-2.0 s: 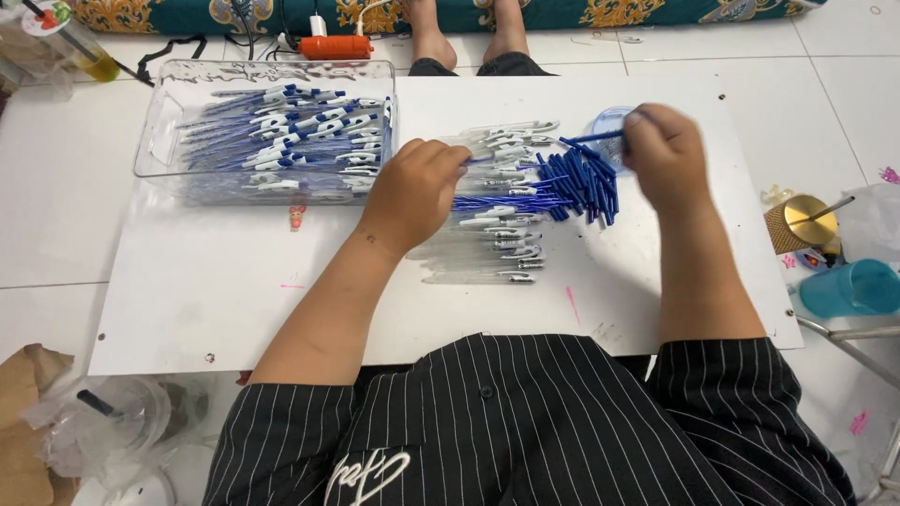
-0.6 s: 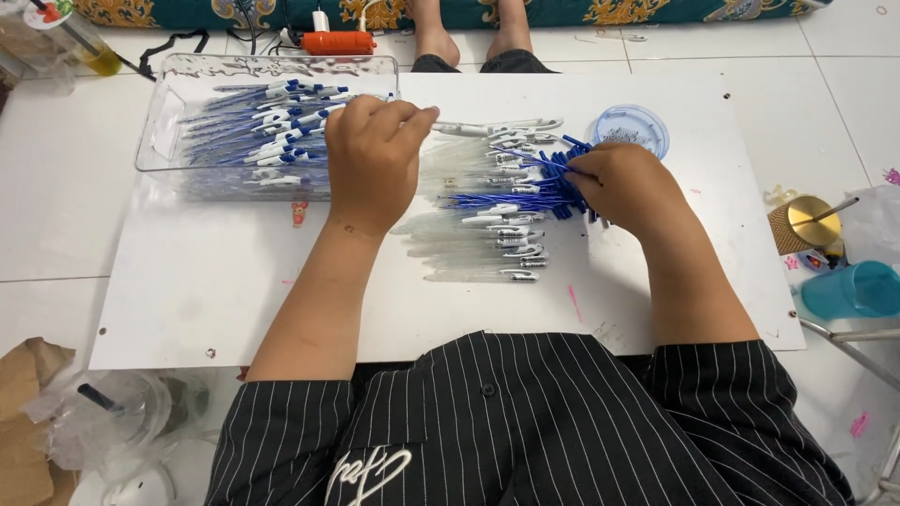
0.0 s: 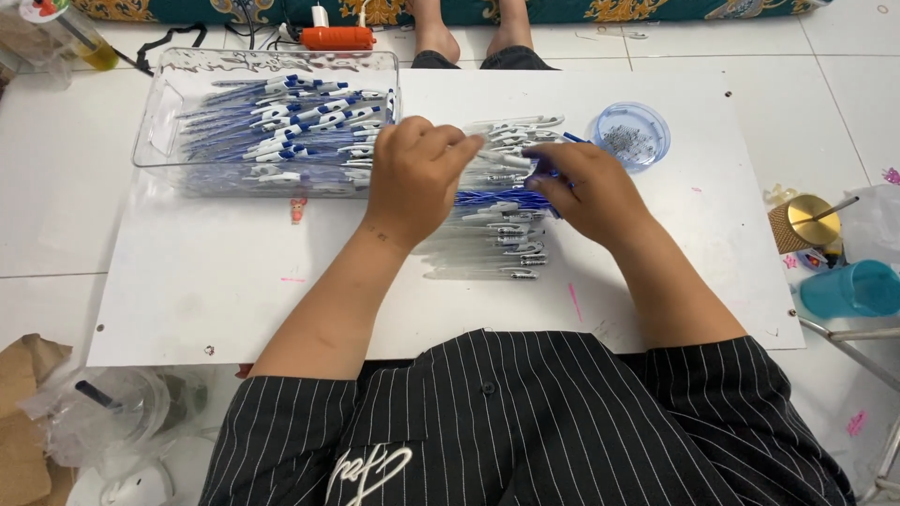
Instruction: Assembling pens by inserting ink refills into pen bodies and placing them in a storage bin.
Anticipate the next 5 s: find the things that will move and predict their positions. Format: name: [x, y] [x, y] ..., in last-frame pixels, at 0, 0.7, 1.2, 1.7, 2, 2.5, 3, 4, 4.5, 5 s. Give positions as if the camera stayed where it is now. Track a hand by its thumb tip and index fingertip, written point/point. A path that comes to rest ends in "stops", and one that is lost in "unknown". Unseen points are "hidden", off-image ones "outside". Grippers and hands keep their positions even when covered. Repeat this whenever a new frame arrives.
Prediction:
clear pen barrel with white clip: hidden hidden hidden [318, 113] [351, 98] [496, 173] [484, 177] [496, 161] [475, 138] [488, 158]
blue pen plunger tube: hidden hidden hidden hidden hidden hidden hidden [544, 160] [606, 134] [579, 141]
left hand: [461, 149]/[477, 145] [464, 164]/[473, 153] [317, 101]/[286, 106] [317, 120]/[312, 111] [360, 96]/[349, 83] [500, 179]/[510, 150] [491, 171]/[507, 150] [480, 166]/[487, 154] [447, 152]/[453, 135] [472, 168]/[480, 155]
right hand: [530, 177]/[528, 145] [624, 145]/[622, 135] [619, 135]/[633, 134] [617, 139]/[619, 146] [581, 141]/[583, 131] [524, 187]/[517, 169] [520, 188]/[513, 180] [558, 156]/[550, 170] [648, 135]/[635, 141] [607, 138]/[593, 137]

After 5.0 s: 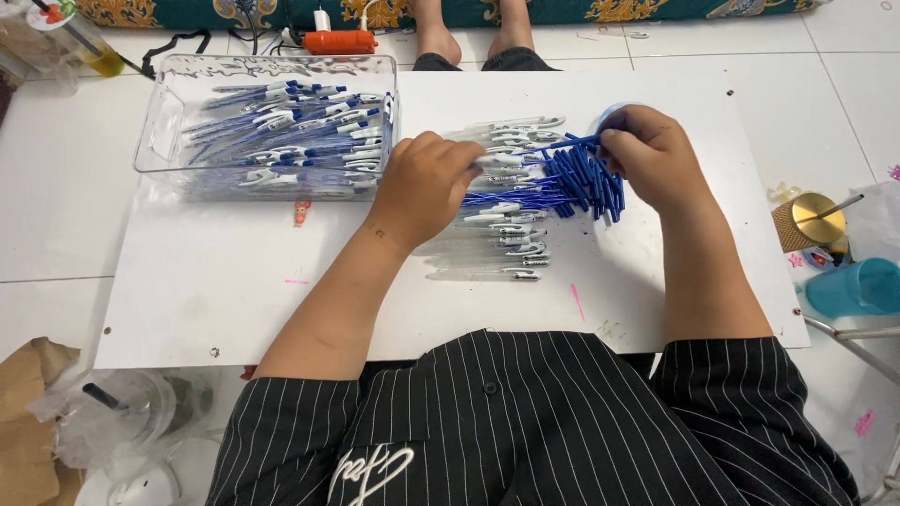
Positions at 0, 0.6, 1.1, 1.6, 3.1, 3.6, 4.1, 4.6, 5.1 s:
clear pen barrel with white clip: [489, 159] [487, 192] [508, 166] [499, 152] hidden hidden hidden hidden hidden
clear pen barrel with white clip: hidden hidden hidden hidden hidden [324, 105] [478, 129] [495, 161] [497, 161]
left hand: [473, 169]/[481, 156] [462, 193]/[469, 188] [506, 170]/[515, 186] [476, 166]/[492, 160] [400, 108]/[401, 106] [314, 134]/[325, 134] [451, 126]/[462, 119] [479, 167]/[487, 162] [481, 165]/[483, 160]
right hand: [608, 138]/[594, 137] [610, 175]/[613, 156] [534, 163]/[519, 200] [582, 124]/[573, 142] unknown

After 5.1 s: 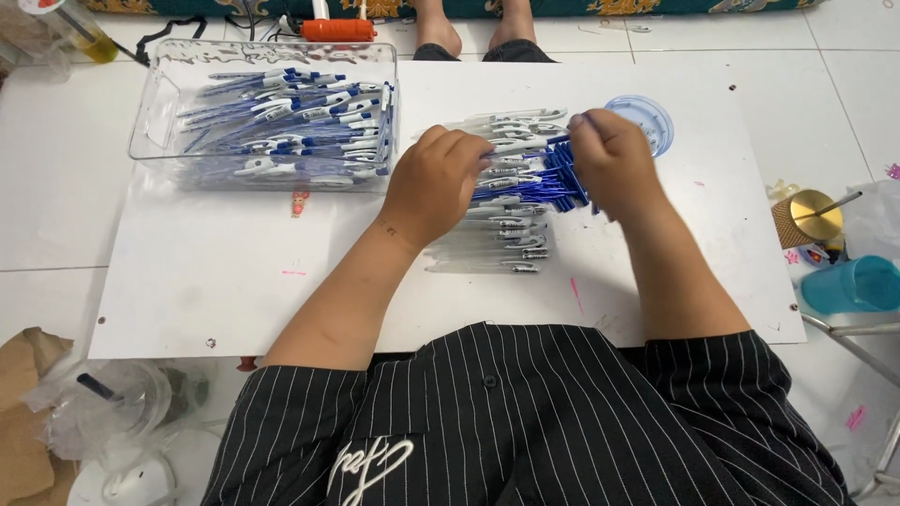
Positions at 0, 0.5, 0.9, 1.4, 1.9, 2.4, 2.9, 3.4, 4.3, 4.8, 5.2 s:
clear pen barrel with white clip: [499, 152] [492, 151] [493, 156] [500, 160] [499, 166] [474, 131] [461, 118] [489, 140] [491, 149] hidden hidden
blue pen plunger tube: [561, 138] [598, 139] hidden hidden hidden hidden hidden hidden hidden hidden hidden
blue ink refill: hidden hidden hidden hidden [527, 176] [544, 141] [545, 135] [516, 185] hidden hidden hidden
left hand: [484, 156]/[485, 151] [471, 159]/[476, 152] [470, 161]/[482, 153] [465, 153]/[483, 149] [473, 155]/[489, 157] [444, 127]/[456, 124] [420, 121]/[442, 112] [461, 141]/[469, 137] [469, 156]/[477, 148] [382, 109]/[345, 164] [386, 112]/[343, 160]
right hand: [583, 121]/[567, 145] [622, 135]/[627, 133] [573, 176]/[576, 151] [537, 178]/[529, 162] [530, 188]/[523, 168] [575, 153]/[566, 138] [589, 150]/[582, 139] [548, 177]/[545, 148] [639, 129]/[644, 138] [622, 129]/[638, 147] [624, 119]/[637, 136]

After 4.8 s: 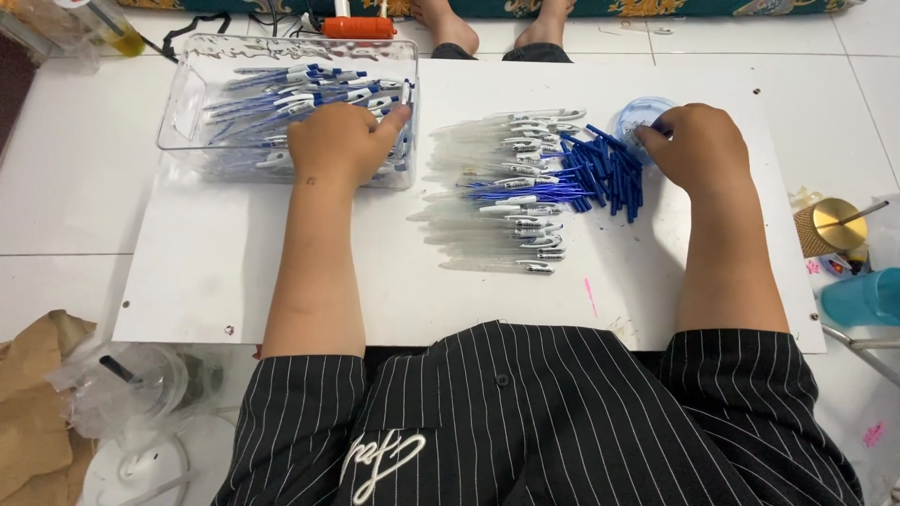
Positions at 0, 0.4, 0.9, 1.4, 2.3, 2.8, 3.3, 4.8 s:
clear pen barrel with white clip: hidden hidden hidden [356, 109] [481, 171] [526, 135] [505, 120] [517, 168]
blue pen plunger tube: hidden hidden hidden hidden hidden [600, 130] [599, 119] [636, 124]
left hand: [403, 104]/[365, 158] [407, 107]/[363, 153] [407, 108]/[364, 148] [387, 90]/[342, 146] [549, 242]/[563, 122] [494, 146]/[510, 130] [452, 130]/[473, 126] [486, 183]/[496, 182]
right hand: [642, 130]/[659, 148] [646, 120]/[658, 137] [644, 119]/[656, 128] [643, 123]/[668, 148] [511, 207]/[514, 189] [609, 131]/[603, 126] [637, 112]/[621, 130] [670, 118]/[656, 131]

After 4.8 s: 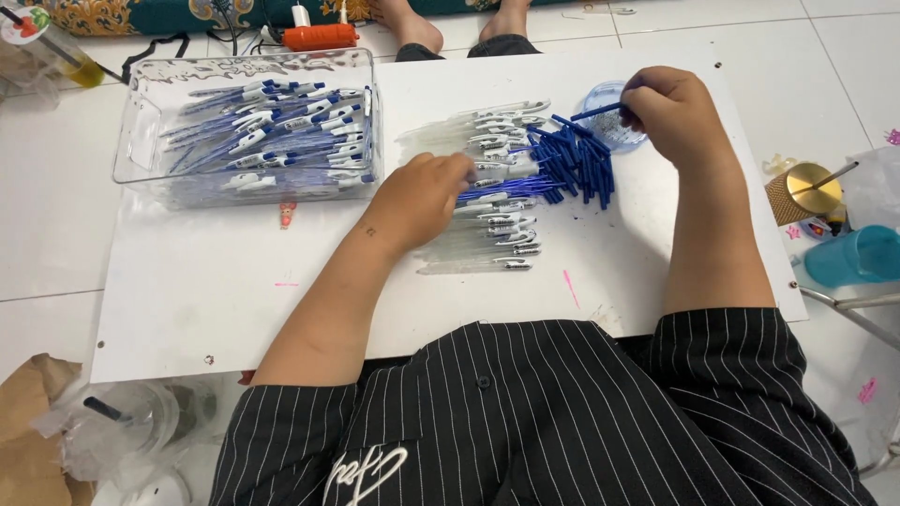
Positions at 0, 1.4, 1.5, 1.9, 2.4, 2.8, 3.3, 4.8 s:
clear pen barrel with white clip: [484, 167] [494, 159] [494, 153] [476, 135] [474, 139] hidden hidden hidden
clear pen barrel with white clip: hidden hidden hidden hidden hidden hidden [333, 140] [486, 141]
left hand: [455, 185]/[465, 183] [464, 147]/[483, 151] [462, 143]/[484, 146] [446, 140]/[472, 132] [439, 161]/[464, 133] [368, 109]/[348, 126] [379, 123]/[342, 174] [455, 162]/[465, 149]
right hand: [630, 103]/[618, 117] [513, 139]/[507, 171] [516, 138]/[510, 174] [531, 148]/[529, 149] [612, 102]/[600, 99] [610, 93]/[617, 106] [617, 78]/[632, 119] [553, 119]/[550, 138]

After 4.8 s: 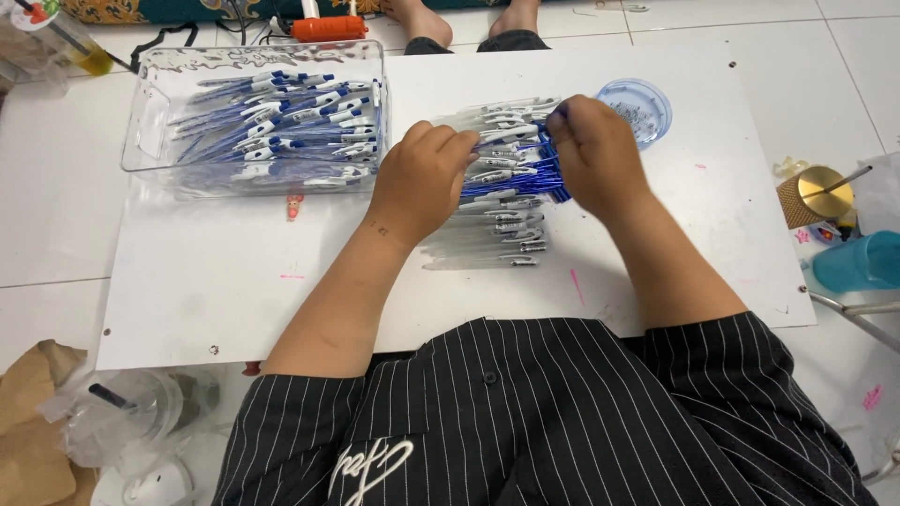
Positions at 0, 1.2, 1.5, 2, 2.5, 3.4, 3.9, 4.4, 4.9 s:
clear pen barrel with white clip: [495, 136] [485, 134] [469, 120] [494, 141] [492, 126] [492, 147] hidden hidden hidden
clear pen barrel with white clip: hidden hidden hidden hidden hidden hidden hidden [269, 98] [486, 128]
blue ink refill: hidden [545, 122] [573, 108] [520, 150] [515, 173] hidden hidden hidden hidden
left hand: [463, 157]/[473, 143] [455, 148]/[462, 139] [432, 132]/[439, 123] [465, 157]/[475, 147] [470, 151]/[480, 122] [455, 164]/[482, 145] [351, 115]/[352, 96] [257, 120]/[263, 101] [450, 137]/[469, 126]
right hand: [563, 115]/[560, 134] [573, 126]/[563, 120] [625, 113]/[614, 98] [556, 150]/[544, 135] [553, 167]/[550, 139] [630, 91]/[622, 89] [650, 88]/[642, 82] [641, 87]/[637, 79] [542, 120]/[533, 107]

